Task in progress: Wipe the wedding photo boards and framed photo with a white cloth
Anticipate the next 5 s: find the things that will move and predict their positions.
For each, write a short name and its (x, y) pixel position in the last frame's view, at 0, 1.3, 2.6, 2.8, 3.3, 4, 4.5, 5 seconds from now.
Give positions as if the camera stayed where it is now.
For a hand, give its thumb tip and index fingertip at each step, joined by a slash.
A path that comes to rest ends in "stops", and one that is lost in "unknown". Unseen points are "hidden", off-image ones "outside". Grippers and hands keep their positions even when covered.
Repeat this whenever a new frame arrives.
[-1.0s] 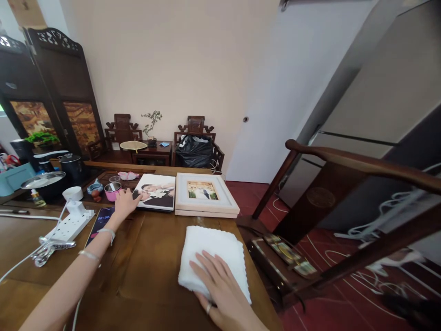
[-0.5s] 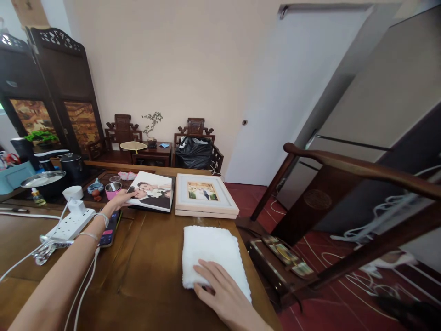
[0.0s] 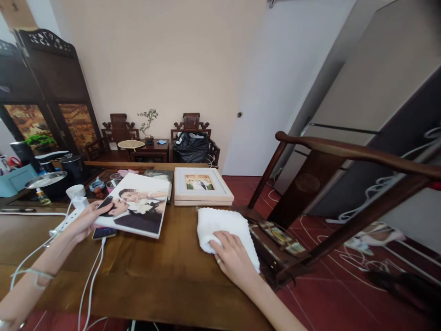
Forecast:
white wedding portrait photo board: (136, 204) (183, 246) (181, 240) stops
white cloth: (225, 235) (213, 231) (216, 239) (218, 228) (213, 227) (215, 239) (218, 250) (213, 229)
left hand: (118, 205)/(114, 204) (160, 227)/(157, 223) (174, 239)/(161, 216) (173, 238)/(162, 216) (165, 233)/(168, 221) stops
right hand: (223, 252)/(212, 247) (226, 245)/(209, 240) (218, 256)/(202, 245) (225, 248)/(207, 235) (217, 240)/(200, 228) (216, 258)/(202, 252) (219, 274)/(206, 269) (211, 240)/(202, 235)

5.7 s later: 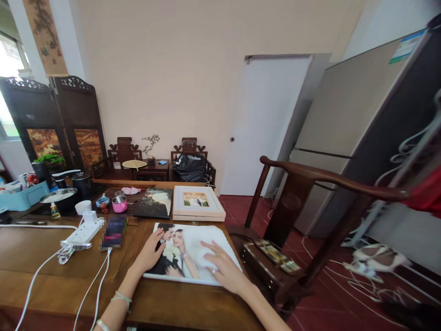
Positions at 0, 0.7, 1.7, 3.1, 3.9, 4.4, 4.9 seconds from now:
white cloth: (212, 252) (213, 259) (213, 260) (211, 254) (215, 267) (206, 238) (214, 268)
right hand: (211, 267)/(202, 264) (215, 282)/(203, 279) (215, 281)/(204, 277) (210, 274)/(199, 271) (217, 291)/(204, 286) (203, 248)/(198, 247) (220, 300)/(207, 298)

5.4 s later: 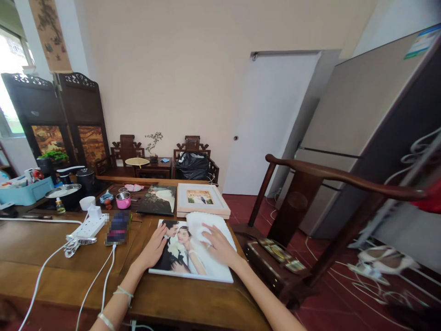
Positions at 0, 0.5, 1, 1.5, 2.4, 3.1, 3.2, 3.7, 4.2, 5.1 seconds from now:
white cloth: (209, 235) (220, 261) (212, 244) (212, 245) (214, 253) (220, 276) (219, 276) (207, 233) (209, 264) (197, 258)
right hand: (205, 243)/(200, 240) (222, 285)/(210, 282) (209, 257)/(203, 254) (211, 263)/(204, 260) (222, 270)/(204, 260) (236, 315)/(211, 299) (236, 317)/(211, 302) (211, 246)/(198, 238) (214, 295)/(199, 287) (194, 282)/(188, 276)

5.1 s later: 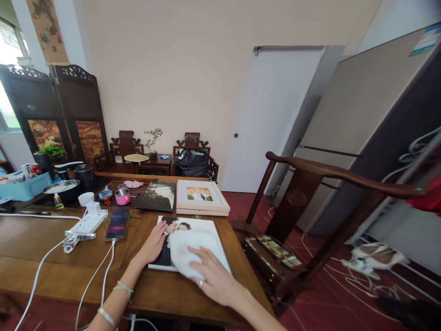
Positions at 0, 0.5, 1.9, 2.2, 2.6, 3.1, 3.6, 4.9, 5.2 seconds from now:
white cloth: (196, 254) (191, 231) (199, 251) (184, 238) (194, 258) (202, 241) (208, 229) (214, 255) (212, 250)
right hand: (193, 277)/(187, 271) (183, 241)/(178, 238) (192, 268)/(186, 266) (174, 256)/(169, 253) (196, 280)/(190, 278) unknown

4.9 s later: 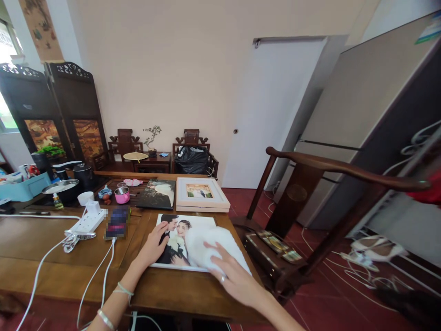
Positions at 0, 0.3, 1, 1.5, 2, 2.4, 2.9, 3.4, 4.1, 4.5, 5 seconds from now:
white cloth: (214, 252) (212, 248) (216, 257) (208, 233) (216, 252) (201, 237) (200, 242) (197, 234) (195, 257) (191, 229) (193, 248)
right hand: (212, 269)/(207, 266) (214, 268)/(207, 267) (232, 288)/(213, 284) (214, 247)/(203, 243) (229, 280)/(214, 276) (206, 255)/(196, 252) (206, 268)/(191, 262) (191, 250)/(186, 247) (196, 286)/(185, 282) (185, 244)/(178, 239) (192, 275)/(181, 271)

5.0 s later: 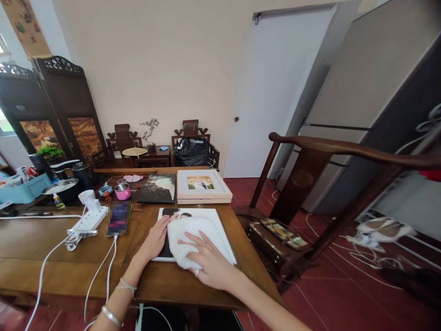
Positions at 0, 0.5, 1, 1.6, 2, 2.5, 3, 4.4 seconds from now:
white cloth: (194, 241) (193, 225) (198, 231) (202, 252) (213, 232) (193, 240) (177, 214) (213, 225)
right hand: (194, 267)/(183, 264) (189, 242)/(181, 238) (194, 250)/(189, 248) (199, 275)/(198, 277) (200, 241)/(196, 241) (190, 259)/(186, 260) (168, 213)/(168, 215) (225, 241)/(204, 236)

